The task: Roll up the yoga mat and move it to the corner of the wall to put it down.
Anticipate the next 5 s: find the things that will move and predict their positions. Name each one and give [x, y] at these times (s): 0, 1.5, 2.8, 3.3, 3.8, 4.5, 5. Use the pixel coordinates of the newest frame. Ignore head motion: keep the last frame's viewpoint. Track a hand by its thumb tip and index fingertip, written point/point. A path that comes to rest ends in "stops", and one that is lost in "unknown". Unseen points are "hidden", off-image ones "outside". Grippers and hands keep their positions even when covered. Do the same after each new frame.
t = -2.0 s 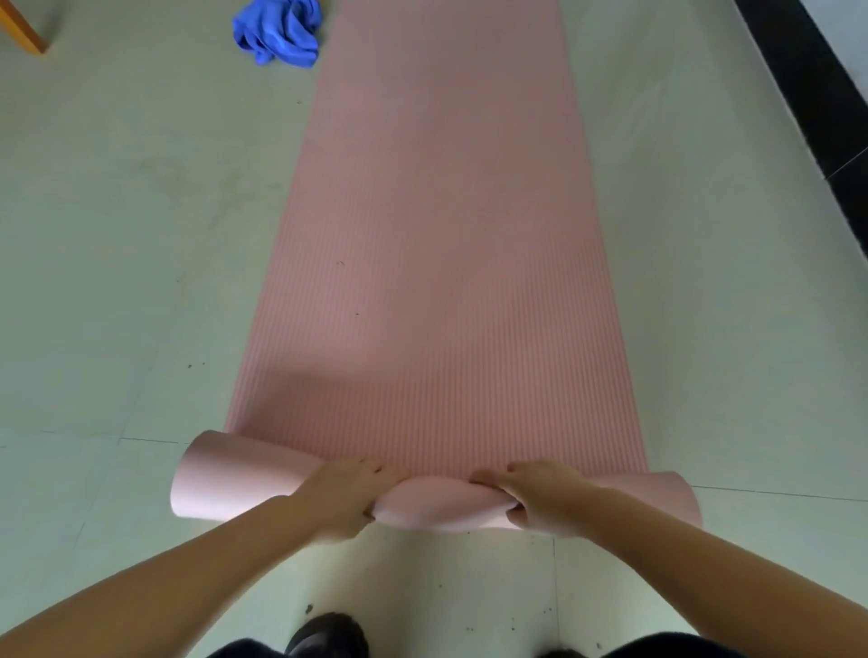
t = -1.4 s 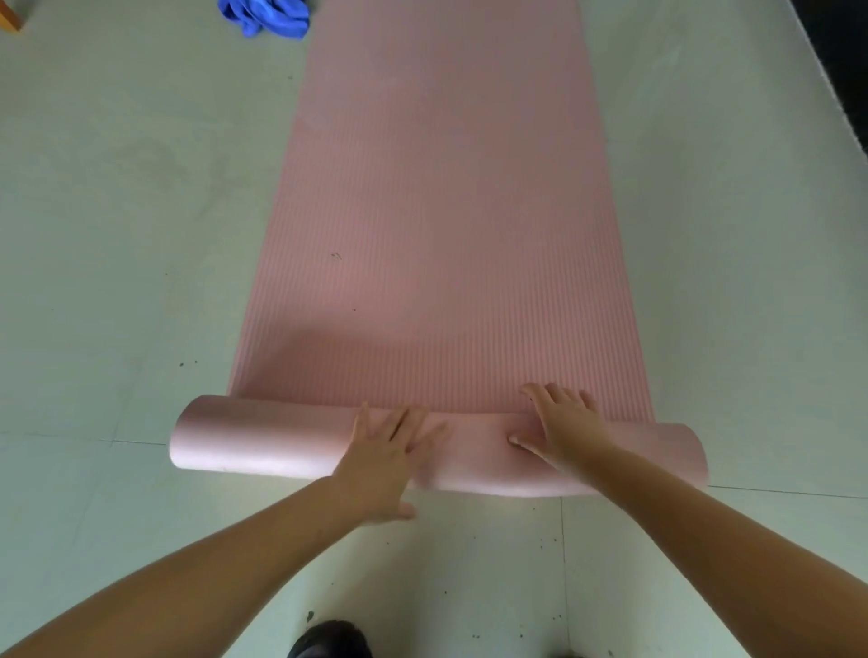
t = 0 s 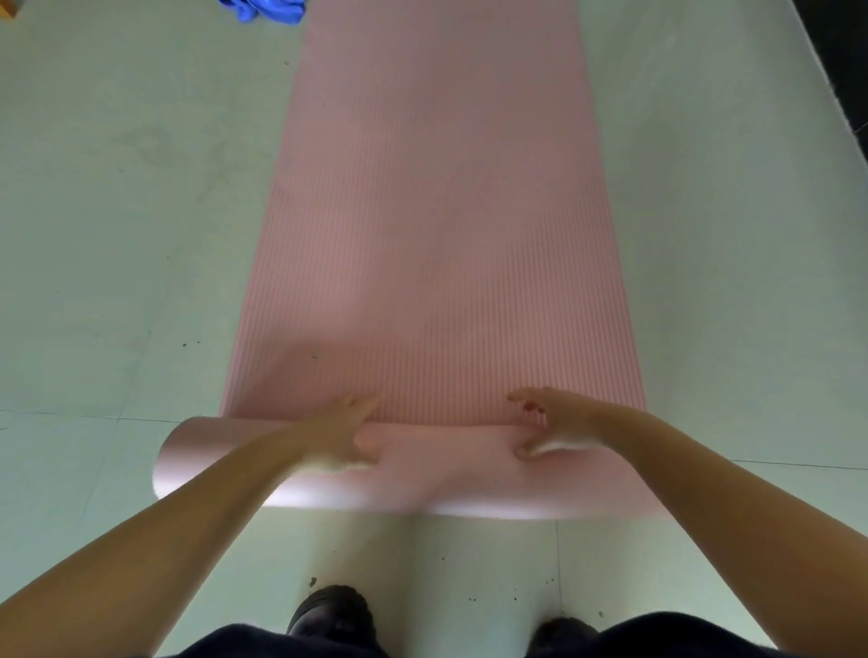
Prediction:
pink yoga mat: [437, 278] [440, 302] [452, 266] [453, 230] [458, 222] [453, 285] [454, 254]
left hand: [373, 452]/[378, 392] [403, 553]/[426, 466] [416, 456]/[461, 400] [414, 354]/[406, 320] [376, 405]/[402, 332] [412, 454]/[435, 377] [427, 422]/[444, 323]
right hand: [516, 453]/[508, 393] [491, 496]/[477, 463] [502, 465]/[466, 404] [488, 425]/[479, 333] [503, 414]/[469, 340] [508, 406]/[501, 362] [492, 453]/[484, 352]

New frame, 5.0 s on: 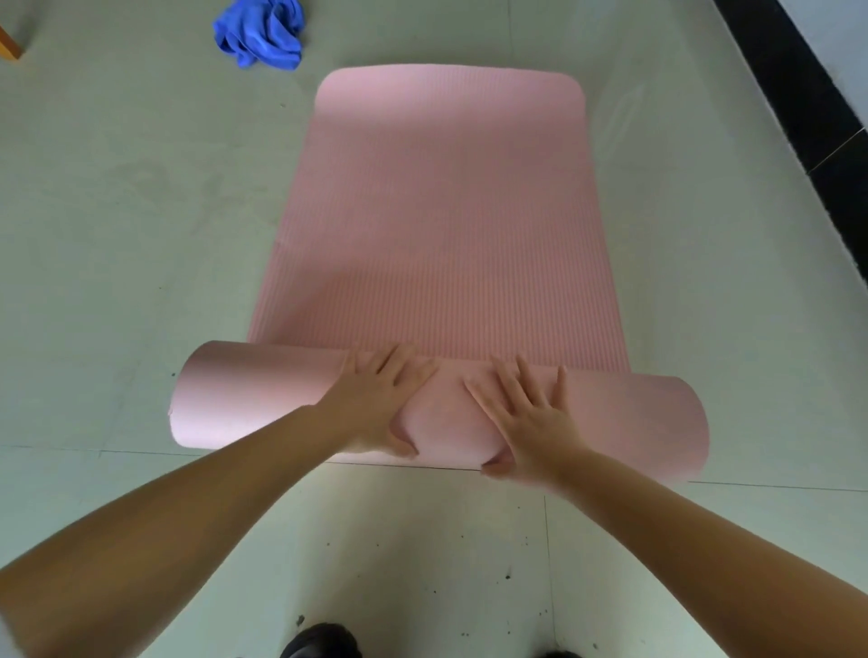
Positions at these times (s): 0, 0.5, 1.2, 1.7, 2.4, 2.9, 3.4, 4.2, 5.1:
pink yoga mat: [443, 285] [449, 326] [453, 309] [455, 293] [424, 357] [426, 326] [428, 317] [427, 392] [444, 337]
left hand: [419, 449]/[434, 351] [400, 501]/[414, 398] [414, 411]/[426, 322] [392, 401]/[423, 310] [377, 440]/[419, 374] [406, 404]/[425, 305] [403, 394]/[426, 304] [388, 368]/[387, 322] [432, 378]/[442, 287]
right hand: [483, 479]/[473, 379] [473, 485]/[444, 403] [486, 408]/[497, 334] [502, 410]/[490, 327] [505, 467]/[473, 382] [499, 428]/[482, 324] [499, 387]/[474, 304] [519, 361]/[522, 301] [478, 317]/[491, 270]

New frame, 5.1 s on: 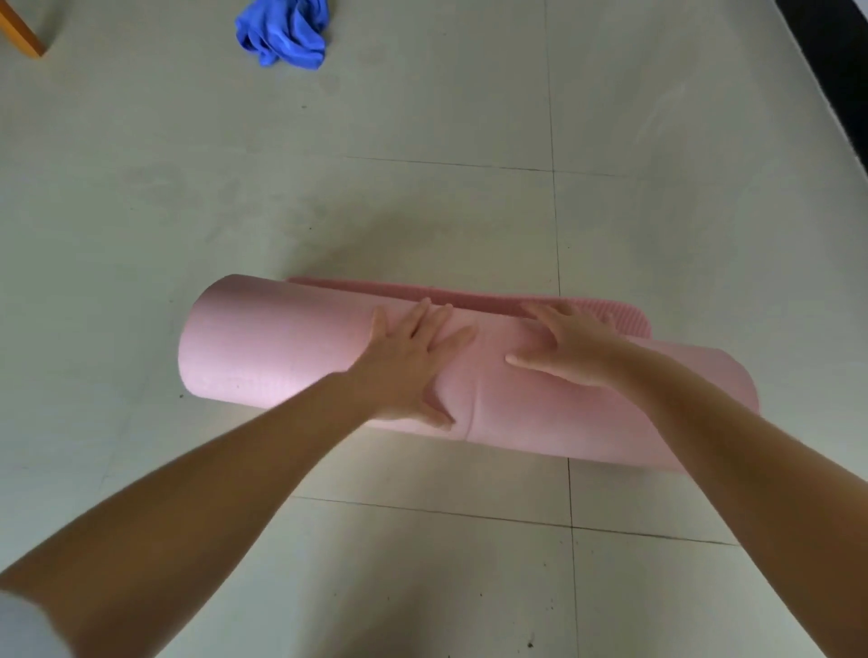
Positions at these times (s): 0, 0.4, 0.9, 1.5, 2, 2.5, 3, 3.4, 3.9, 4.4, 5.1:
pink yoga mat: [468, 373] [466, 323] [469, 318] outside hidden hidden hidden hidden hidden hidden hidden
left hand: [453, 419]/[469, 318] [353, 272]/[323, 244] [259, 270]/[267, 288] unknown
right hand: [507, 353]/[523, 298] [489, 350]/[491, 280] [499, 338]/[499, 272] outside unknown

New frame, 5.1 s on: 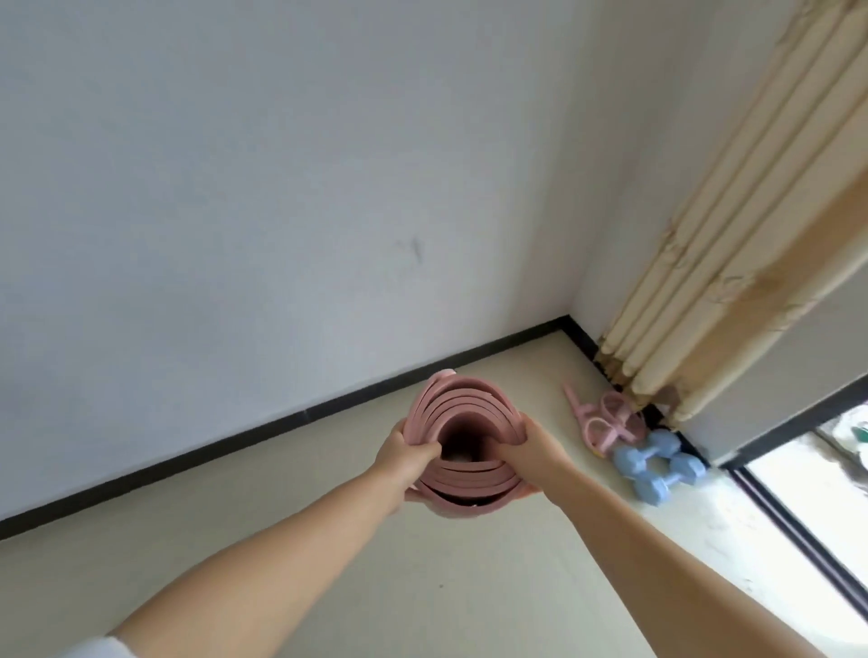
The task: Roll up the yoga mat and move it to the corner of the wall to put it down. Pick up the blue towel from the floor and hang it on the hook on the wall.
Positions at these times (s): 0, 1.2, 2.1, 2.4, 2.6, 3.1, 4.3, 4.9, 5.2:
pink yoga mat: [465, 442] [638, 246] [612, 256] [614, 250] [614, 247] [614, 247] hidden hidden hidden
left hand: [441, 445]/[431, 418] [638, 232]/[610, 237] [610, 249]/[592, 248] [609, 241]/[585, 243] [611, 228]/[598, 228] [585, 205]/[570, 199] outside outside unknown
right hand: [488, 438]/[487, 423] [651, 247]/[661, 253] [613, 262]/[621, 270] [625, 254]/[644, 268] [639, 232]/[642, 237] [617, 213]/[612, 221] [413, 585]/[355, 588] outside outside

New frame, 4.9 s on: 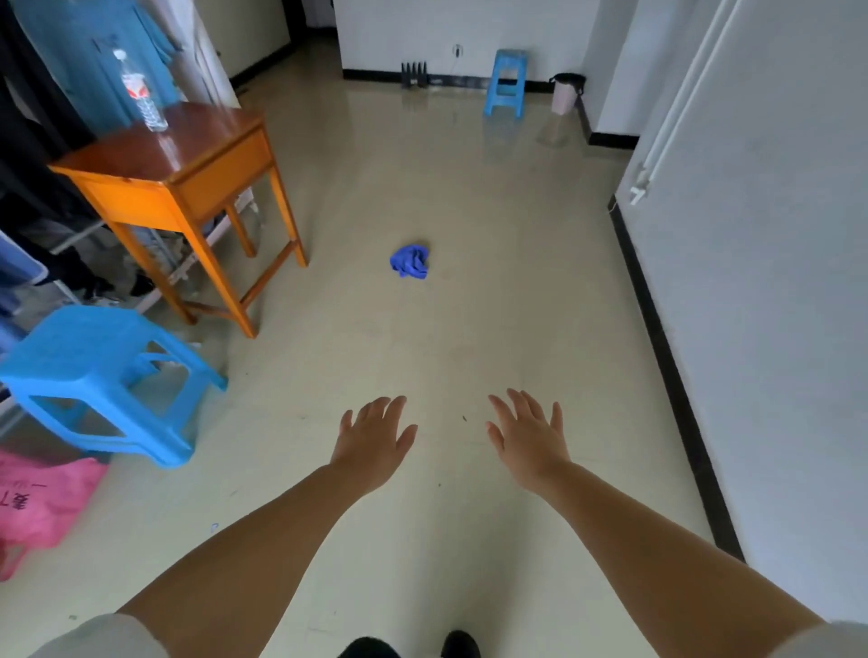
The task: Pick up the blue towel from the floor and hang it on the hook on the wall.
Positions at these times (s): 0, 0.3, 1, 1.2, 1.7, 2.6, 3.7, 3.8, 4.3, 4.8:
blue towel: [410, 262] [410, 262] [410, 262] [410, 262] [410, 262] [410, 262] [398, 118] [399, 99] [418, 60] [455, 48]
left hand: [410, 423]/[402, 394] [354, 331]/[347, 317] [363, 193]/[363, 188] [365, 165]/[365, 162] [371, 152]/[373, 152] [399, 252]/[397, 254] [395, 105]/[395, 105] [397, 80]/[397, 82] [422, 35]/[418, 42] [464, 12]/[457, 16]
right hand: [490, 421]/[491, 392] [422, 331]/[425, 315] [410, 200]/[416, 194] [410, 170]/[415, 167] [403, 155]/[409, 156] [407, 255]/[411, 254] [399, 98]/[402, 104] [402, 76]/[405, 82] [438, 12]/[439, 24] [469, 28]/[476, 22]

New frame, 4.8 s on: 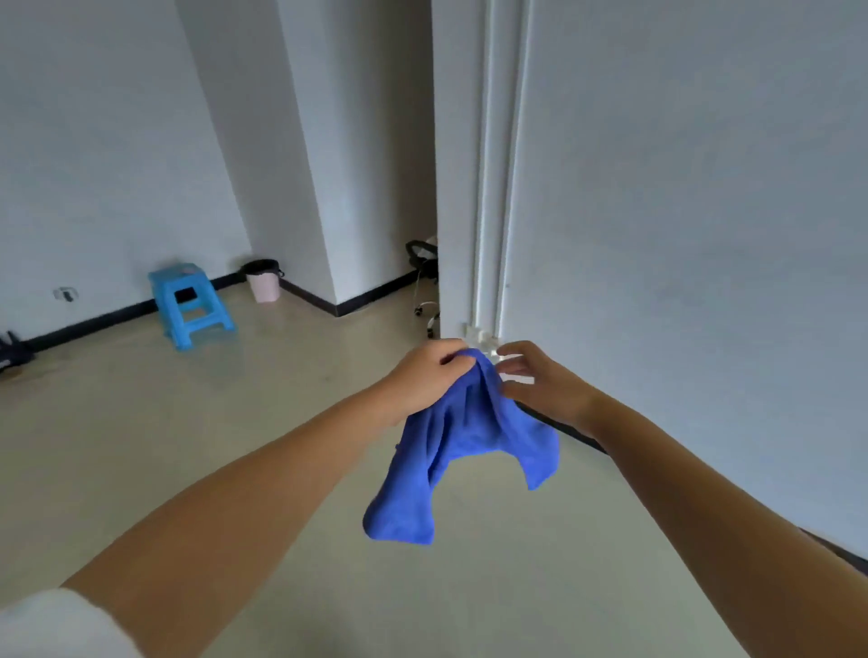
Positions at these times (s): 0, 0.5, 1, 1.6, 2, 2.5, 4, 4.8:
blue towel: [454, 427] outside outside hidden hidden hidden outside outside
left hand: [463, 361]/[464, 381] outside unknown
right hand: [501, 386]/[495, 364] outside unknown

